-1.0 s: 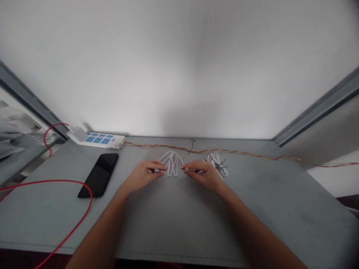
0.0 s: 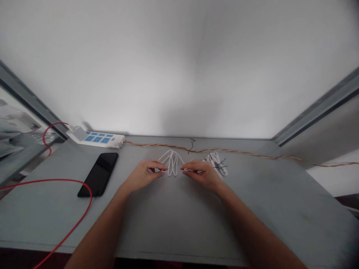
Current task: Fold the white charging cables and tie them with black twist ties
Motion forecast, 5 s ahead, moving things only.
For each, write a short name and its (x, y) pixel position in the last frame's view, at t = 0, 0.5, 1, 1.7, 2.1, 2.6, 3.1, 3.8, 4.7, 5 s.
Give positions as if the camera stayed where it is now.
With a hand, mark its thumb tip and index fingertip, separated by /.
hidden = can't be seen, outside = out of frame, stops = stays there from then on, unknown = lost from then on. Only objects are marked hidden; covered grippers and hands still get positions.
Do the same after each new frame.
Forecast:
white charging cable: (172, 163) (172, 163) (173, 163) (171, 171) (172, 172) (176, 164) (176, 164) (176, 164) (173, 158) (173, 157)
left hand: (164, 172)/(170, 169) (165, 172)/(170, 170) (164, 172)/(170, 170) (164, 170)/(158, 169) (163, 164)/(159, 170) (173, 165)/(162, 169) (174, 167)/(175, 166) (177, 171)/(178, 168) (170, 163)/(168, 160) (168, 163)/(167, 158)
right hand: (184, 171)/(179, 170) (184, 171)/(180, 170) (184, 171)/(179, 169) (176, 179)/(181, 164) (181, 179)/(184, 174) (178, 170)/(190, 165) (179, 170)/(191, 166) (179, 168)/(192, 165) (181, 167)/(195, 163) (181, 167)/(195, 163)

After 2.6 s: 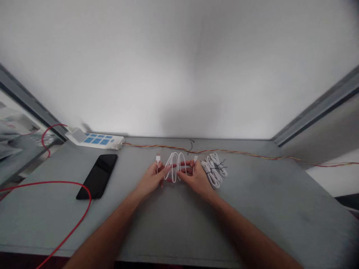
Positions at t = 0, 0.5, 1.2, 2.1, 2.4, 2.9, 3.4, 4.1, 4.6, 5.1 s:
white charging cable: (176, 165) (175, 166) (176, 166) (172, 159) (172, 159) (171, 159) (172, 160) (173, 166) (172, 173) (175, 172)
left hand: (172, 166)/(161, 171) (173, 168)/(174, 167) (176, 172)/(177, 169) (169, 164)/(168, 161) (167, 164)/(166, 160) (167, 163)/(165, 159) (163, 159)/(164, 157) (169, 164)/(170, 164) (173, 167)/(176, 164) (180, 180)/(178, 164)
right hand: (177, 172)/(189, 167) (178, 171)/(190, 167) (178, 170)/(191, 166) (180, 168)/(194, 165) (180, 168)/(194, 164) (181, 167)/(196, 164) (182, 166)/(197, 163) (174, 178)/(183, 170) (173, 174)/(169, 175) (172, 175)/(175, 185)

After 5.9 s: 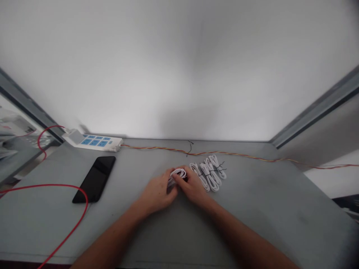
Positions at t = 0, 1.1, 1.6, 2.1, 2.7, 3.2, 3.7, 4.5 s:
white charging cable: (177, 176) (168, 167) (171, 166) (173, 168) (177, 170) (178, 169) (176, 173) (174, 184)
black twist tie: (190, 148) (189, 156) (185, 161) (183, 165) (181, 170) (178, 170) (176, 171) (175, 182)
left hand: (175, 185)/(176, 170) (167, 172)/(168, 163) (168, 170)/(171, 161) unknown
right hand: (173, 174)/(173, 173) (180, 172)/(182, 166) (188, 169)/(184, 170) (189, 167)/(189, 169) (175, 174)/(173, 184) (173, 170)/(176, 183) (176, 174)/(177, 179) (176, 185)/(178, 190)

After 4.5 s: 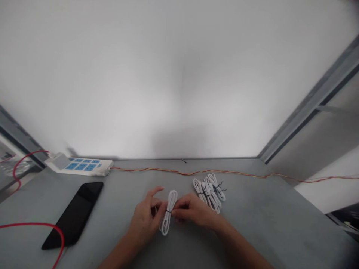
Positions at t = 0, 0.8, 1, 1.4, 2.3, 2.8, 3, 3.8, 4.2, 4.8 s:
white charging cable: (169, 212) (169, 202) (168, 206) (168, 200) (170, 207) (167, 194) (167, 200) (150, 192) stops
black twist tie: (169, 211) (169, 208) (169, 206) (171, 200) (172, 207) (169, 200) (169, 203) (171, 192) stops
left hand: (166, 202)/(165, 190) (169, 211)/(170, 215) (171, 206)/(167, 220) (170, 200)/(172, 202) (170, 204)/(176, 209) (169, 197)/(167, 197) (167, 199)/(168, 197) (162, 190)/(162, 195) (164, 193)/(162, 193) (162, 196)/(164, 191)
right hand: (170, 214)/(173, 220) (171, 208)/(174, 218) (172, 207)/(174, 218) (172, 204)/(169, 203) (177, 206)/(176, 213) (174, 197)/(177, 208) (177, 195)/(180, 205) (178, 193)/(181, 201) stops

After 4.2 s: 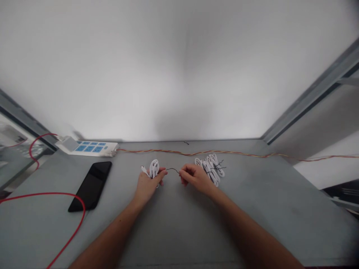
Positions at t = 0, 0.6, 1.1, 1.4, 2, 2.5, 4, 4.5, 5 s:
white charging cable: (153, 170) (155, 171) (152, 168) (150, 167) (142, 167) (139, 177) stops
white charging cable: (200, 164) (200, 164) (200, 164) (200, 164) (203, 173) (194, 165) (168, 177) (167, 172) (165, 175)
black twist tie: hidden hidden hidden hidden (201, 171) (195, 168) (175, 175) stops
left hand: (166, 170)/(165, 171) (164, 173)/(167, 169) (163, 168)/(164, 173) (160, 165)/(160, 165) (146, 168)/(143, 162) (165, 174)/(167, 172) (173, 175)/(170, 164) (174, 179)/(169, 163) (174, 179)/(171, 171)
right hand: (179, 171)/(182, 178) (180, 171)/(183, 178) (180, 171)/(182, 178) (180, 167)/(183, 173) (202, 160)/(203, 161) (197, 170)/(194, 161) (181, 171)/(179, 172) (178, 177)/(177, 176) (179, 178)/(180, 181)

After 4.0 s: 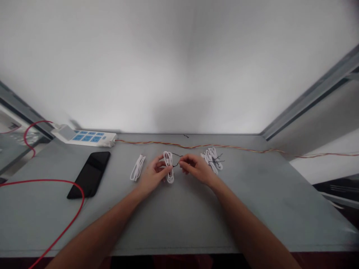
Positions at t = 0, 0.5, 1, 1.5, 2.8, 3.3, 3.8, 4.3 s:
white charging cable: (169, 167) (169, 161) (170, 163) (169, 162) (169, 168) (169, 168) (170, 170) (154, 162)
left hand: (172, 166)/(169, 155) (173, 169)/(168, 154) (173, 170)/(170, 162) (173, 169)/(169, 161) (173, 170)/(169, 166) (172, 168)/(171, 162) (171, 170)/(174, 162) (168, 161)/(166, 159)
right hand: (180, 163)/(178, 163) (177, 168)/(176, 168) (178, 169)/(178, 172) (178, 171)/(178, 173) (177, 173)/(177, 174) (177, 169)/(177, 171) (178, 164)/(179, 166) (181, 160)/(184, 163)

